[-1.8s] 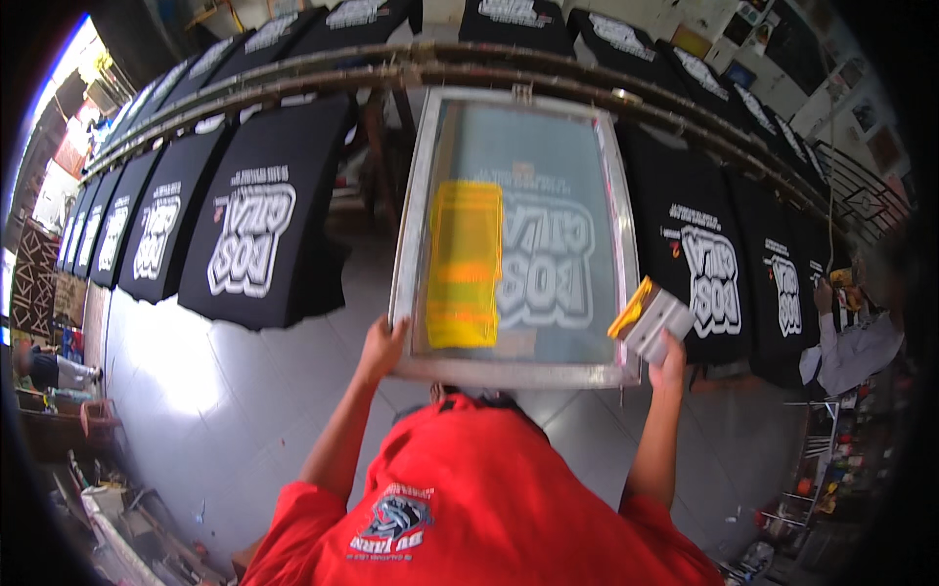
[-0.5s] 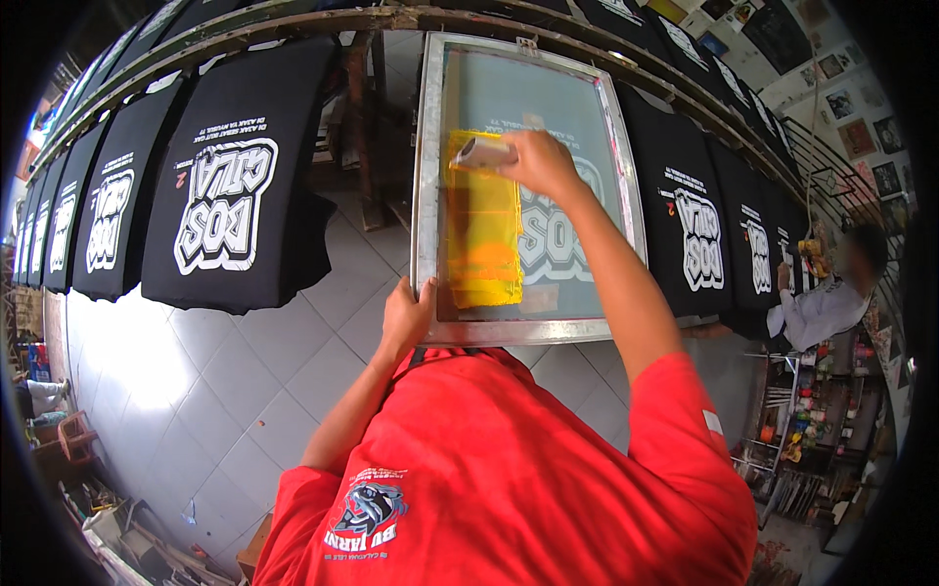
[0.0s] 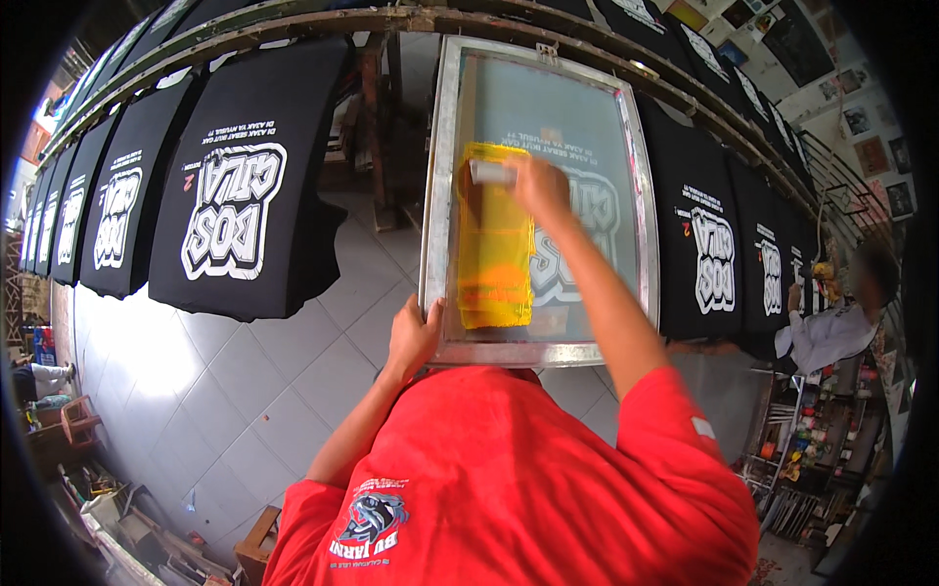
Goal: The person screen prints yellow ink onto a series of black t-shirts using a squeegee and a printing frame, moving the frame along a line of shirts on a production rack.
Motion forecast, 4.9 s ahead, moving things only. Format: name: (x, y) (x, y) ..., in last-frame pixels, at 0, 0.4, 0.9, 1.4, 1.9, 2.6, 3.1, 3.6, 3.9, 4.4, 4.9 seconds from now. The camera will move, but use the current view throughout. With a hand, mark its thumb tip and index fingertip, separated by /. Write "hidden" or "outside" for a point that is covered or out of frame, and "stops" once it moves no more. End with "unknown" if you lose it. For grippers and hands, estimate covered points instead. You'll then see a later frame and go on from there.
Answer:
metal screen printing frame: (543, 198) (544, 200) (548, 202) (551, 207) (545, 202) (552, 207) (558, 211) (495, 209) (235, 195) (181, 221) (208, 202)
metal-handled squeegee with yellow ink: (494, 173) (496, 192) (507, 188) (496, 187) (500, 226) (583, 216) (689, 288) (649, 318) (365, 320) (255, 314) (291, 300)
left hand: (440, 300)/(424, 314) (441, 300)/(426, 314) (441, 298)/(427, 309) (442, 293)/(429, 306) (441, 301)/(425, 315) (441, 293)/(428, 302) (431, 292)/(421, 305) (312, 316)/(313, 311) (136, 349)/(143, 342) (124, 354)/(129, 350) (137, 303)/(143, 300)
right hand: (512, 183)/(513, 165) (518, 203)/(513, 193) (527, 196)/(525, 186) (519, 197)/(519, 192) (515, 231)/(508, 221) (599, 224)/(592, 219) (699, 297)/(692, 283) (661, 327)/(652, 308) (389, 329)/(384, 299) (265, 319)/(269, 294) (302, 311)/(308, 292)

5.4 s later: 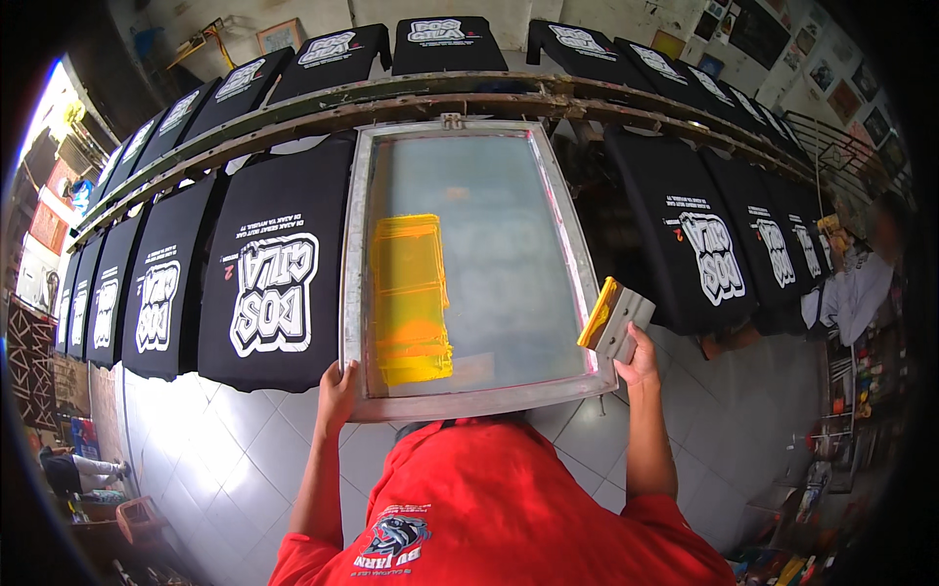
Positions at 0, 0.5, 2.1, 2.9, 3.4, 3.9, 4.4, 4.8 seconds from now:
metal screen printing frame: (469, 261) (481, 250) (458, 248) (457, 247) (454, 252) (451, 257) (457, 251) (460, 250)
metal-handled squeegee with yellow ink: (616, 319) (624, 303) (412, 215) (412, 199) (417, 208) (431, 286) (419, 226) (413, 225)
left hand: (352, 361)/(355, 372) (367, 349)/(368, 357) (388, 354)/(379, 368) stops
right hand: (631, 322)/(619, 311) (638, 307)/(626, 296) (426, 217)/(426, 207) (426, 203)/(426, 192) (431, 212)/(432, 202) (443, 297)/(451, 288) (435, 228)/(435, 222) (431, 229)/(429, 223)

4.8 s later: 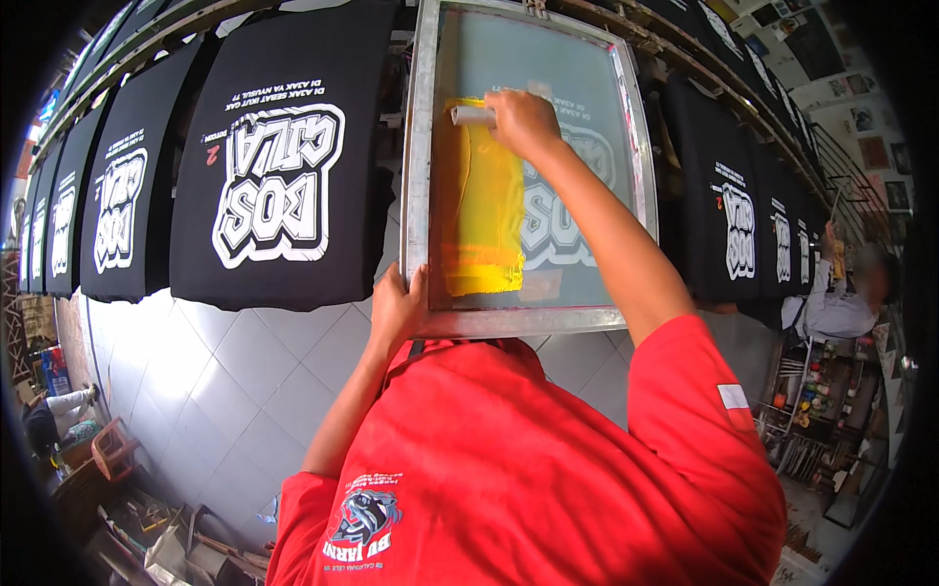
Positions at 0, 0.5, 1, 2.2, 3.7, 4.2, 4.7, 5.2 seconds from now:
metal screen printing frame: (531, 158) (531, 167) (534, 159) (531, 159) (420, 147) (201, 194) (220, 176) (233, 160)
metal-handled squeegee with yellow ink: (475, 116) (482, 288) (501, 108) (479, 164) (607, 225) (277, 246) (343, 223) (398, 203)
left hand: (422, 267)/(409, 280) (425, 263)/(409, 276) (422, 262)/(407, 272) (421, 266)/(407, 279) (250, 288)/(256, 285) (121, 324)/(129, 319) (140, 286)/(148, 284) (158, 270)/(166, 278)
right hand: (498, 126)/(498, 118) (505, 292)/(503, 283) (516, 125)/(522, 97) (500, 171)/(501, 163) (629, 236)/(612, 218) (286, 245)/(293, 225) (351, 226)/(355, 212) (407, 208)/(409, 195)

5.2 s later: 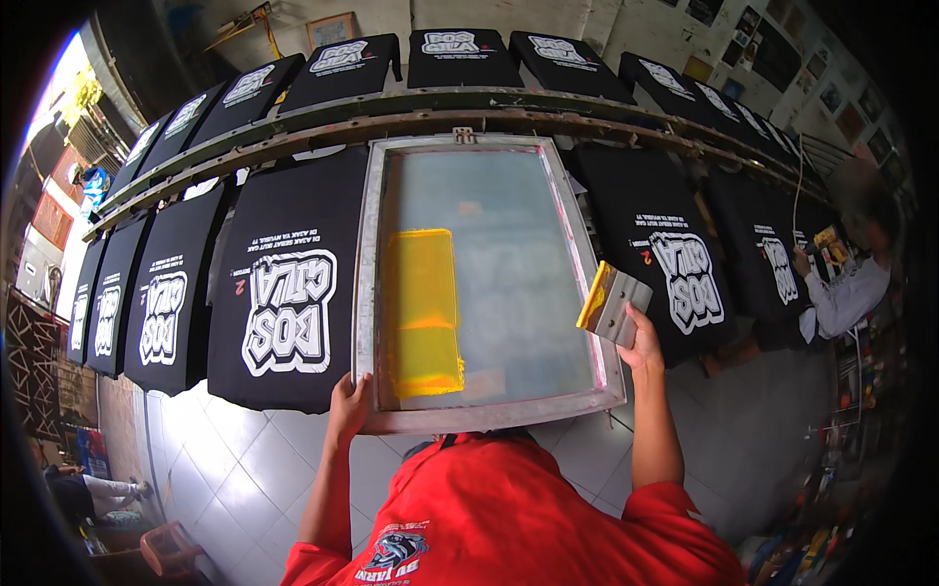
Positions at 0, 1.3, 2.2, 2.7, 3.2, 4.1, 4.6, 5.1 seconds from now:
metal screen printing frame: (478, 272) (486, 267) (486, 269) (484, 267) (484, 273) (469, 277) (255, 295) (248, 308)
metal-handled squeegee with yellow ink: (615, 303) (475, 243) (438, 236) (442, 255) (447, 312) (625, 301) (336, 348) (345, 353)
left hand: (367, 374)/(369, 384) (403, 374)/(396, 379) (410, 377)/(400, 389) (412, 375)/(402, 388) (411, 376)/(403, 386) (363, 379)/(362, 391) (178, 392)/(186, 395) (183, 390)/(191, 394)
right hand: (628, 305)/(617, 298) (487, 251)/(497, 230) (457, 240)/(454, 232) (462, 266)/(458, 248) (466, 314)/(462, 307) (639, 299)/(632, 292) (343, 348)/(353, 332) (348, 353)/(354, 343)

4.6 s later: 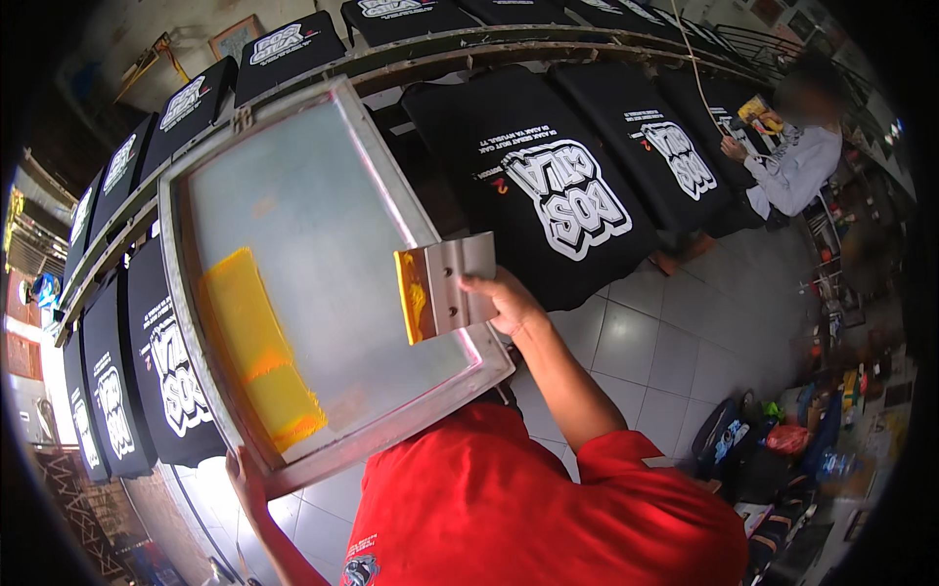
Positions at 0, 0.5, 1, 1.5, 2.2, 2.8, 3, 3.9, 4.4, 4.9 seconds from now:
metal screen printing frame: (308, 278) (299, 300) (316, 273) (320, 270) (315, 266) (308, 267) (302, 276) (307, 281) (189, 353) (162, 387)
metal-handled squeegee with yellow ink: (446, 287) (443, 296) (476, 248) (480, 249) (257, 259) (255, 258) (266, 281) (487, 241) (285, 359) (222, 396)
left hand: (239, 446)/(248, 446) (244, 441)/(253, 442) (262, 403)/(271, 407) (274, 401)/(278, 401) (288, 395)/(291, 397) (289, 397)/(291, 407) (286, 400)/(289, 411) (254, 403)/(265, 407) (166, 461)/(173, 458) (151, 470)/(159, 471)
right hand: (462, 280)/(452, 267) (453, 292)/(446, 284) (486, 245)/(479, 236) (492, 246)/(487, 236) (268, 260)/(265, 247) (267, 256)/(262, 247) (277, 275)/(272, 269) (497, 239)/(492, 232) (288, 363)/(299, 348) (220, 399)/(230, 384)

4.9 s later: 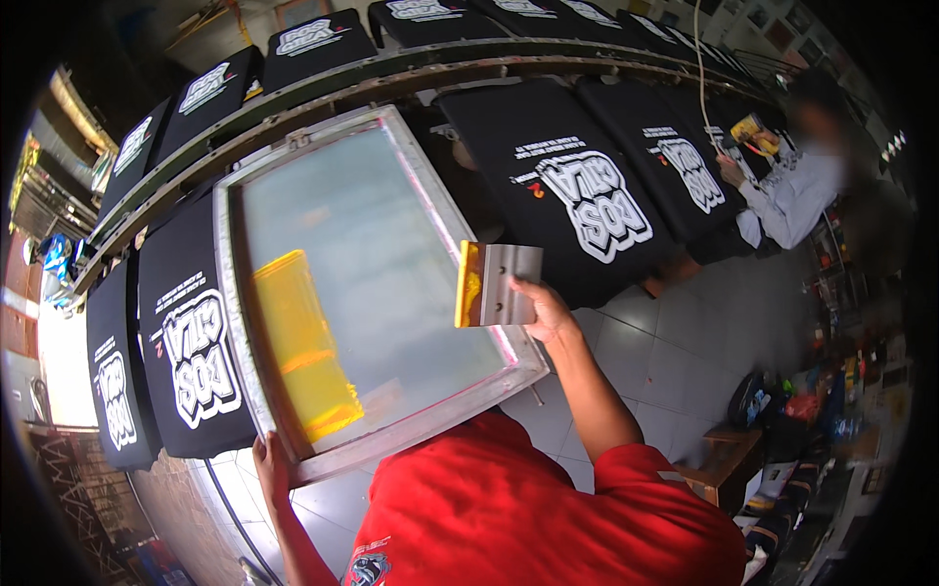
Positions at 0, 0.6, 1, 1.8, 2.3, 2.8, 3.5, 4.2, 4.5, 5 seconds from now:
metal screen printing frame: (359, 290) (365, 259) (367, 258) (354, 255) (347, 258) (352, 265) (346, 269) (179, 363) (176, 362) (177, 352)
metal-handled squeegee with yellow ink: (497, 284) (529, 247) (532, 245) (306, 244) (293, 240) (324, 322) (532, 234) (246, 387) (249, 376) (271, 350)
left hand: (268, 431)/(276, 433) (291, 391)/(299, 396) (301, 390)/(304, 390) (319, 385)/(319, 391) (319, 385)/(317, 400) (318, 384)/(317, 397) (283, 390)/(291, 402) (154, 449)/(161, 448) (155, 444)/(162, 444) (162, 434)/(169, 436)
right hand: (513, 281)/(500, 273) (543, 247)/(529, 239) (546, 246)/(540, 235) (318, 250)/(314, 235) (307, 241)/(304, 227) (344, 319)/(335, 312) (546, 232)/(538, 227) (243, 389)/(254, 372) (246, 379)/(257, 366) (266, 353)/(280, 337)

